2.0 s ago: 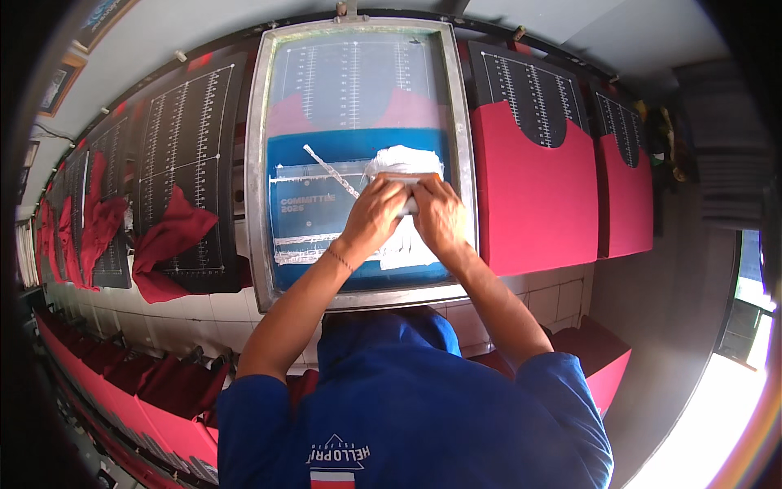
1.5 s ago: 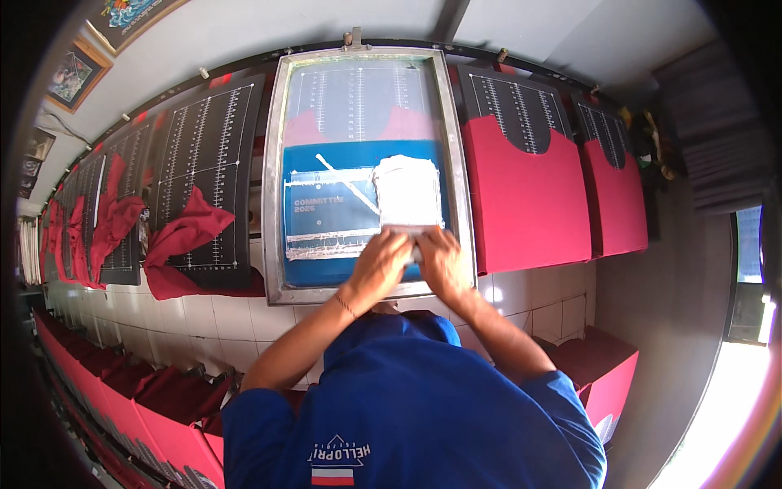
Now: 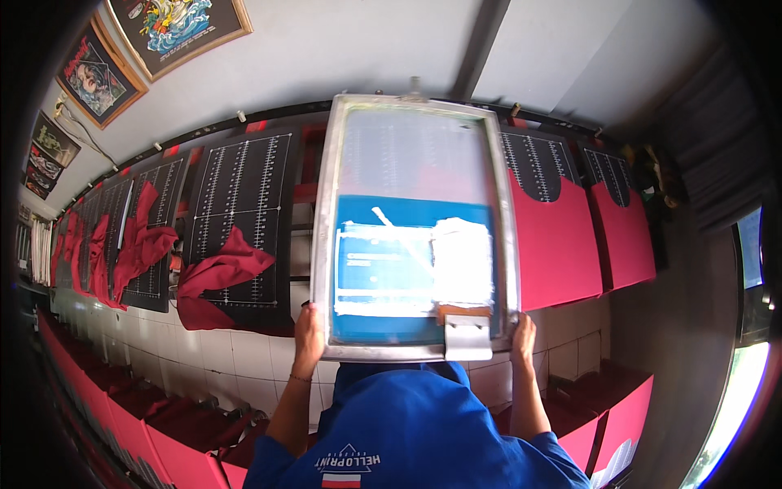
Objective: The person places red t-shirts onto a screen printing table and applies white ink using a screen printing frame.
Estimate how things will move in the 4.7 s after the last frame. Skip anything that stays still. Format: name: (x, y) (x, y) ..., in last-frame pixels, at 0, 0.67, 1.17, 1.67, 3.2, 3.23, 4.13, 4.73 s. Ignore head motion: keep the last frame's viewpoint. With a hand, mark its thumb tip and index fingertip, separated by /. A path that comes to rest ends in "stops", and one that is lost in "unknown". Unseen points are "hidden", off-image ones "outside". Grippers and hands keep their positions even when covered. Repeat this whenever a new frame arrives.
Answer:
aluminium screen printing frame: (415, 226) (572, 413) (570, 478) outside (524, 423) (524, 423) hidden hidden
red t-shirt with white logo: (397, 197) (397, 197) (397, 197) (397, 197) (397, 197) (397, 197) (292, 170) (291, 167)
left hand: (311, 303)/(320, 311) (521, 380)/(504, 384) (556, 442)/(542, 438) (555, 440)/(543, 435) (387, 231)/(391, 230) (363, 207)/(366, 205) (249, 217)/(251, 219) (237, 224)/(236, 228)
right hand: (524, 312)/(514, 319) outside outside outside (483, 345)/(487, 338) (462, 303)/(464, 298) (386, 199)/(391, 202) (400, 198)/(403, 205)

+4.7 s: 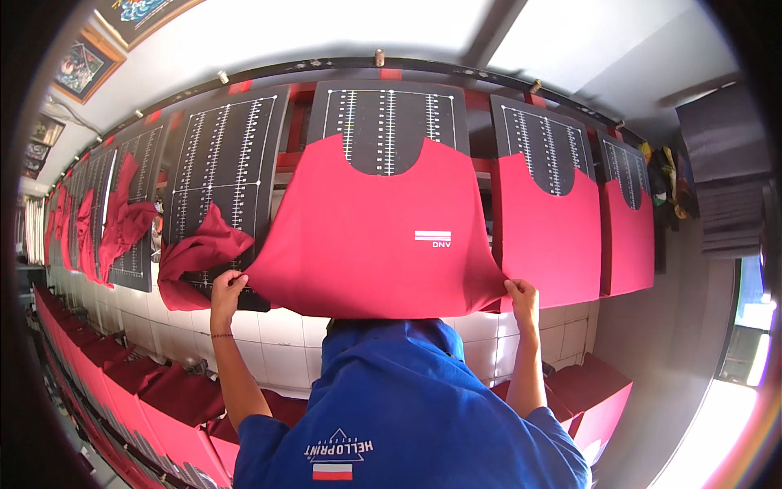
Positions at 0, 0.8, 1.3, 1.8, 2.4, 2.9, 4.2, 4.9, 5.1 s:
plain red t-shirt: (200, 254) (200, 254) (200, 254) (200, 254) (189, 276) (140, 213) (141, 222) (173, 253) (205, 240)
left hand: (245, 277)/(244, 281) (244, 276)/(244, 278) (282, 275)/(291, 266) (180, 316)/(188, 311) (131, 285)/(134, 282) (69, 201)/(96, 176) (65, 199)/(75, 181) (103, 272)/(107, 261) (141, 293)/(147, 287)
right hand: (509, 280)/(507, 285) (511, 280)/(509, 288) (482, 279)/(482, 281) (378, 241)/(388, 224) (253, 261)/(242, 253) (167, 141)/(190, 105) (176, 210)/(198, 159) (265, 290)/(273, 267) (298, 304)/(298, 295)

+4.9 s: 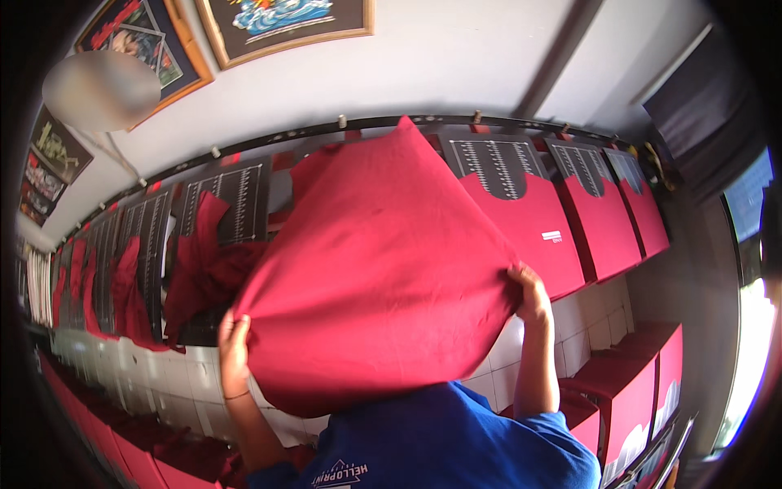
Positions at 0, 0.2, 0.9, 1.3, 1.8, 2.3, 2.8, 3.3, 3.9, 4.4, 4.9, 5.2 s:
plain red t-shirt: (379, 275) (370, 275) (372, 283) (380, 304) (367, 284) (367, 278) (364, 267) (363, 264) (364, 269) (371, 281) stops
left hand: (242, 315)/(243, 303) (277, 345)/(281, 339) (284, 373)/(287, 376) (293, 395)/(296, 398) (318, 299)/(319, 298) (316, 218)/(314, 214) (310, 205)/(306, 204) (311, 198)/(305, 198) (411, 235)/(408, 211) (280, 298)/(302, 299) (280, 315)/(292, 313) (289, 313)/(305, 314)
right hand: (512, 270)/(503, 258) (483, 305)/(478, 300) (484, 338)/(481, 338) (483, 362)/(486, 362) (440, 274)/(442, 267) (413, 212)/(413, 207) (410, 191)/(412, 189) (404, 187)/(407, 185) (405, 187)/(418, 179) (469, 279)/(450, 289) (470, 312)/(460, 312) (468, 301)/(468, 300)

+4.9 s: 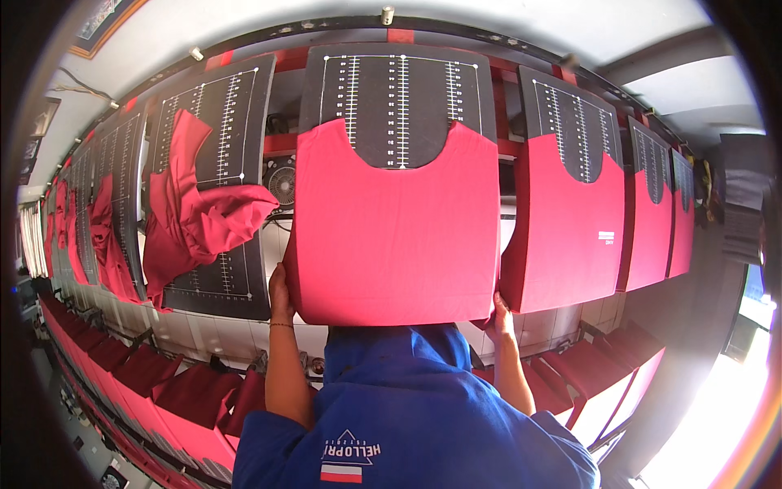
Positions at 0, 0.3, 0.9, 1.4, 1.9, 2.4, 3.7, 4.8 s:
plain red t-shirt: (195, 218) (195, 218) (195, 218) (195, 218) (195, 218) (183, 215) (103, 234) (101, 282)
left hand: (279, 263)/(293, 257) (290, 261)/(309, 259) (297, 164)/(307, 161) (292, 282)/(297, 276) (299, 370)/(305, 370) (158, 277)/(150, 272) (58, 263)/(61, 261) (103, 371)/(92, 352)
right hand: (498, 292)/(486, 283) (502, 283)/(499, 276) (351, 324)/(333, 290) (320, 316)/(293, 279) (447, 229)/(453, 183) (270, 270)/(260, 229) unknown

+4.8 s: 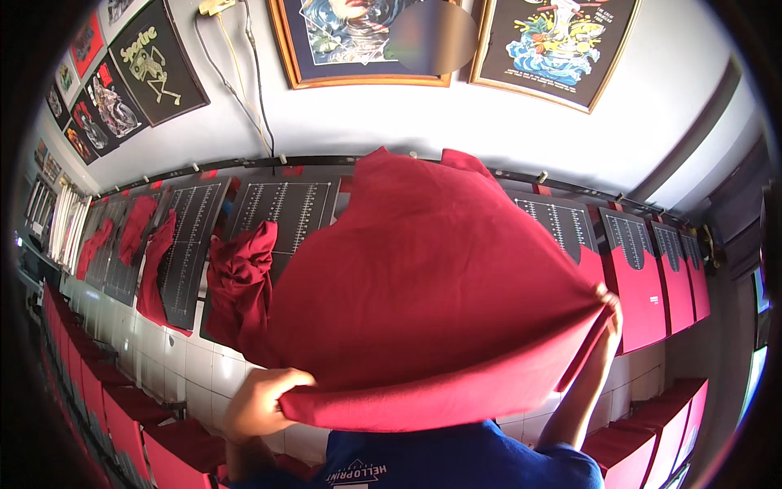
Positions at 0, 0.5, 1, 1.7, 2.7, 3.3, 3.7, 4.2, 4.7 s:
plain red t-shirt: (434, 293) (418, 286) (418, 294) (416, 340) (418, 308) (415, 299) (420, 315) (418, 306) (417, 319)
left hand: (320, 415)/(311, 385) (332, 312)/(333, 304) (319, 351)/(331, 352) (310, 398)/(314, 401) (379, 252)/(377, 249) (376, 231)/(372, 229) (426, 266)/(429, 251) (343, 295)/(343, 290) (323, 341)/(338, 342)
right hand: (614, 309)/(600, 296) (502, 318)/(500, 312) (487, 367)/(480, 357) (493, 429)/(494, 432) (475, 264)/(477, 262) (470, 241)/(473, 241) (469, 243)/(476, 242) (506, 332)/(496, 338) (502, 367)/(491, 369)

